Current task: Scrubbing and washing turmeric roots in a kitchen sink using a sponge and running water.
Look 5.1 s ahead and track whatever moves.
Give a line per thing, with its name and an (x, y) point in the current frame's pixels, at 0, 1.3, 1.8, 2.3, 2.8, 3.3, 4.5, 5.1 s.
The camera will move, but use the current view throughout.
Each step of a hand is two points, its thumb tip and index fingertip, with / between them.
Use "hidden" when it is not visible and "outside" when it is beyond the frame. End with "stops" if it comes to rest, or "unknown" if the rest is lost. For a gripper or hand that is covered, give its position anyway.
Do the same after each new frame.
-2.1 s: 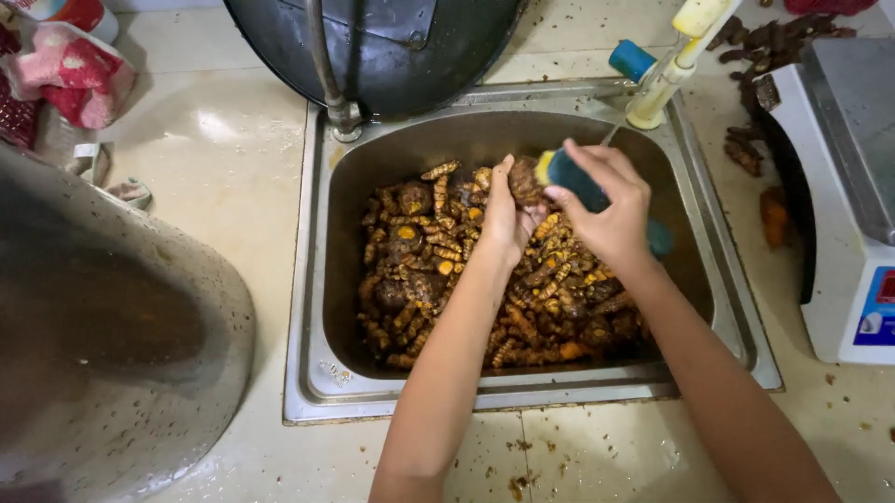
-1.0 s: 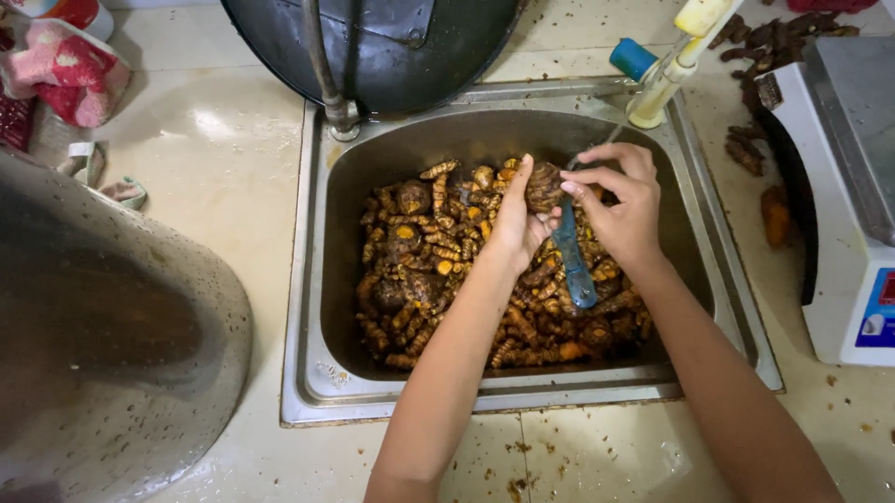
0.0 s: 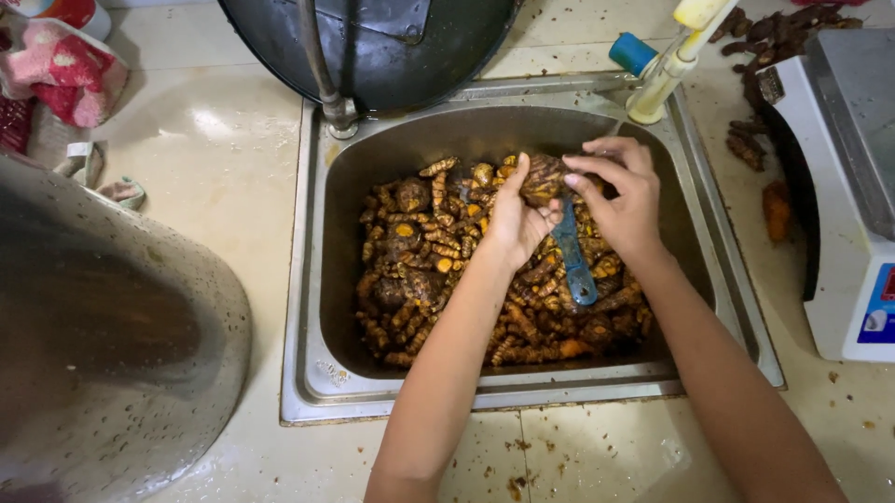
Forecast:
blue-handled scrub brush with yellow bristles: (569, 247) (569, 247) (569, 247) (569, 247) (569, 247) (569, 247) (577, 262) (569, 184)
large round brown turmeric root: (543, 180) (547, 181) (582, 191) (567, 189) (606, 156) (640, 183) (609, 172) (517, 219)
left hand: (526, 147)/(549, 175) (532, 151)/(548, 174) (560, 155)/(589, 180) (529, 166)/(565, 191) (562, 214)/(566, 191) (581, 127)/(599, 123) (629, 127)/(602, 136) (506, 188)/(493, 221)
right hand: (567, 174)/(571, 159) (570, 175)/(578, 167) (615, 150)/(611, 154) (588, 163)/(577, 158) (640, 128)/(622, 142) (657, 141)/(640, 147) (566, 235)/(572, 221) (570, 195)/(554, 145)

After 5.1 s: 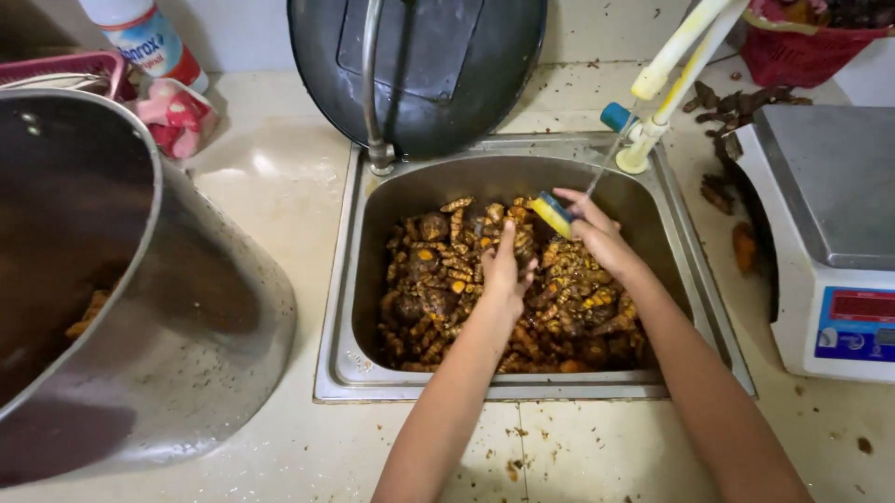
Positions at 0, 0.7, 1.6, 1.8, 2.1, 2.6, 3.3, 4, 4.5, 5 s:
blue-handled scrub brush with yellow bristles: (566, 221) (572, 227) (556, 247) (546, 256) (553, 248) (553, 246) (572, 212) (565, 188) (559, 180) (550, 174)
large round brown turmeric root: (522, 247) (528, 245) (521, 265) (514, 270) (519, 260) (518, 257) (516, 261) (526, 251) stops
left hand: (512, 220)/(501, 251) (519, 220)/(518, 237) (519, 232)/(508, 249) (512, 230)/(497, 247) (512, 229)/(500, 251) (513, 227)/(499, 248) (501, 217)/(494, 234) (512, 229)/(506, 245) stops
right hand: (567, 230)/(554, 189) (548, 255)/(545, 215) (531, 283)/(531, 244) (525, 289)/(525, 251) (533, 281)/(535, 243) (535, 277)/(534, 236) (525, 263)/(510, 236) (552, 226)/(533, 202) (560, 224)/(530, 202) (555, 216)/(536, 193)

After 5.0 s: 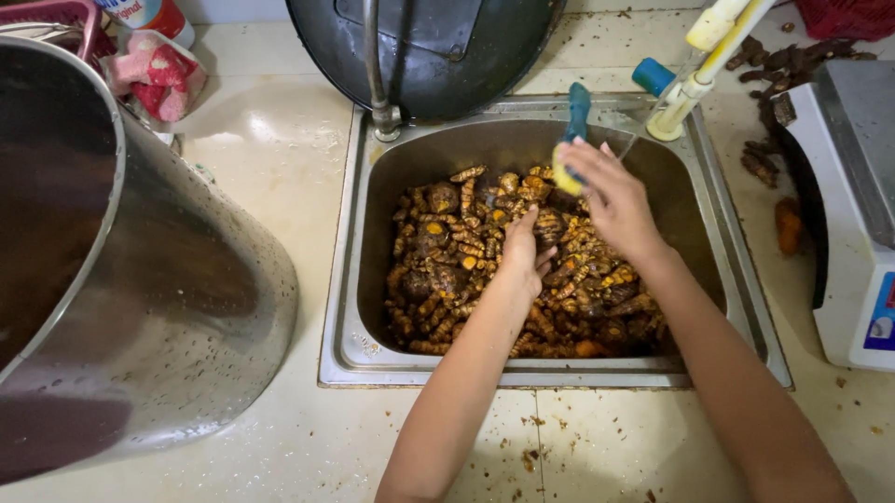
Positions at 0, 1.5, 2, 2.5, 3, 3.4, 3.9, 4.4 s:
blue-handled scrub brush with yellow bristles: (573, 140) (633, 180) (606, 171) (600, 192) (608, 191) (601, 187) (587, 192) (607, 197)
large round brown turmeric root: (547, 226) (557, 213) (557, 207) (542, 216) (554, 215) (549, 209) (539, 214) (551, 206)
left hand: (536, 205)/(523, 220) (535, 186)/(541, 196) (549, 185)/(540, 193) (519, 192)/(529, 193) (531, 195)/(542, 202) (520, 193)/(547, 198) (511, 190)/(531, 195) (532, 184)/(539, 196)
right hand: (578, 187)/(558, 161) (576, 195)/(573, 157) (618, 158)/(601, 130) (547, 217)/(548, 175) (576, 193)/(568, 161) (571, 193)/(567, 158) (548, 210)/(548, 172) (655, 146)/(606, 141)

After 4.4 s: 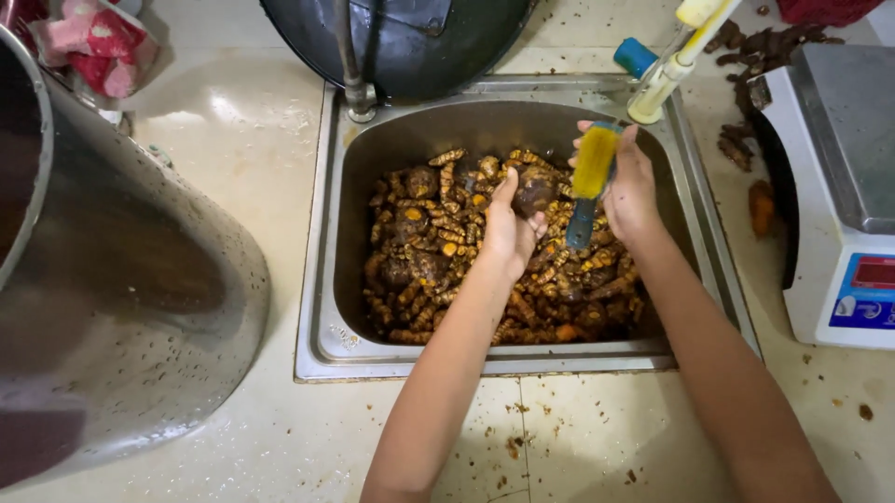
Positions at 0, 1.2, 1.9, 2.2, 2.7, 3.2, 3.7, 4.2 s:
blue-handled scrub brush with yellow bristles: (589, 182) (591, 152) (588, 170) (600, 168) (602, 167) (577, 166) (595, 179) (556, 187)
large round brown turmeric root: (533, 191) (549, 205) (530, 203) (537, 204) (538, 200) (538, 196) (533, 196) (512, 205)
left hand: (514, 169)/(520, 181) (529, 184)/(542, 199) (512, 167)/(536, 191) (522, 170)/(540, 195) (522, 168)/(538, 193) (525, 170)/(540, 189) (530, 169)/(531, 191) (494, 187)/(509, 198)
right hand: (637, 129)/(588, 124) (569, 85)/(566, 90) (538, 200)/(521, 165) (547, 186)/(532, 156) (560, 173)/(547, 141) (569, 160)/(557, 131) (612, 139)/(587, 131) (532, 210)/(531, 163)

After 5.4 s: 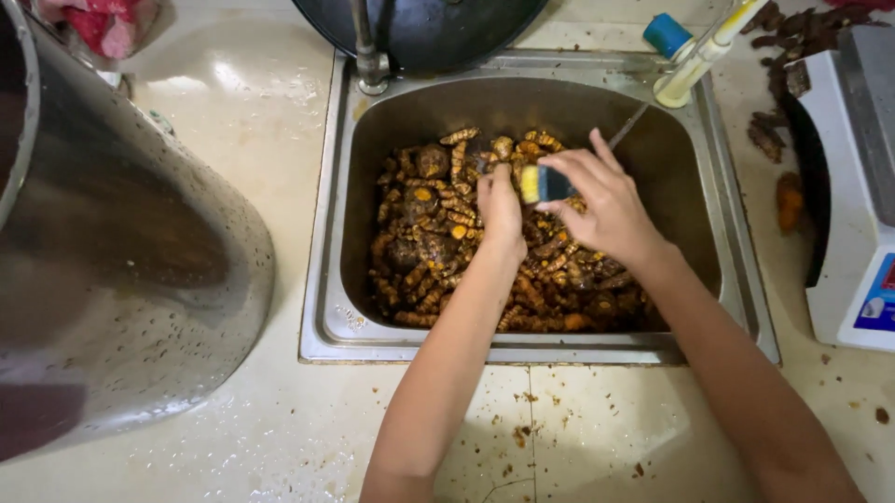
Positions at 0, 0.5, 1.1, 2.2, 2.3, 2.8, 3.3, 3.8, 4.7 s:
blue-handled scrub brush with yellow bristles: (557, 183) (564, 176) (608, 159) (588, 171) (585, 185) (598, 156) (587, 220) (548, 248) (548, 248)
large round brown turmeric root: (523, 193) (528, 184) (529, 167) (530, 180) (526, 182) (533, 182) (539, 182) (535, 188) (552, 185)
left hand: (509, 165)/(510, 178) (516, 150)/(507, 156) (508, 146)/(517, 155) (508, 162)/(528, 173) (501, 164)/(523, 173) (508, 163)/(526, 176) (520, 161)/(538, 177) (514, 156)/(534, 175) (532, 151)/(544, 192)
right hand: (539, 207)/(540, 163) (541, 195)/(554, 149) (621, 118)/(627, 103) (555, 178)/(570, 135) (547, 185)/(558, 142) (563, 158)/(586, 125) (579, 162)/(586, 138) (549, 187)/(541, 183) (571, 164)/(577, 165)

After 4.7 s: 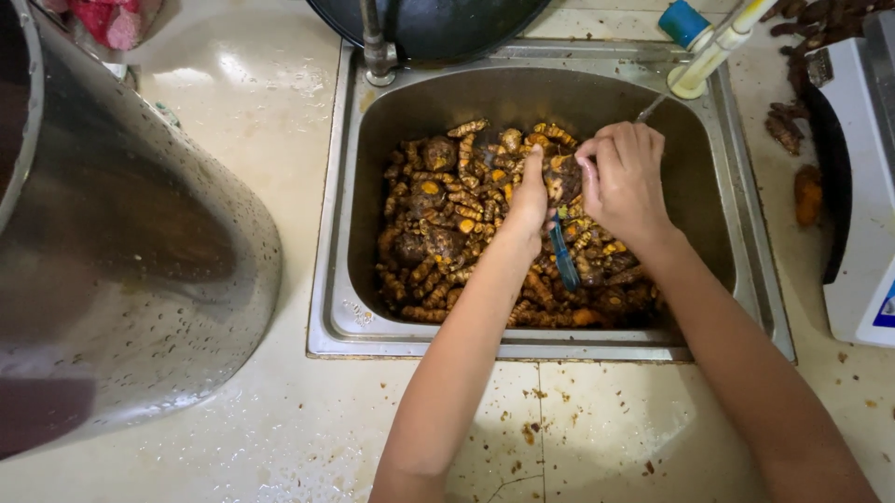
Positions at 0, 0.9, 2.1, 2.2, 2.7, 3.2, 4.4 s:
left hand: (542, 143)/(554, 185) (538, 151)/(552, 186) (538, 158)/(530, 188) (539, 154)/(536, 184) (544, 144)/(541, 169) (544, 142)/(554, 172) (539, 151)/(550, 178)
right hand: (582, 156)/(589, 157) (564, 179)/(567, 172) (559, 176)/(570, 170) (565, 172)/(575, 168) (578, 167)/(582, 165) (559, 169)/(561, 161) (565, 174)/(562, 170)

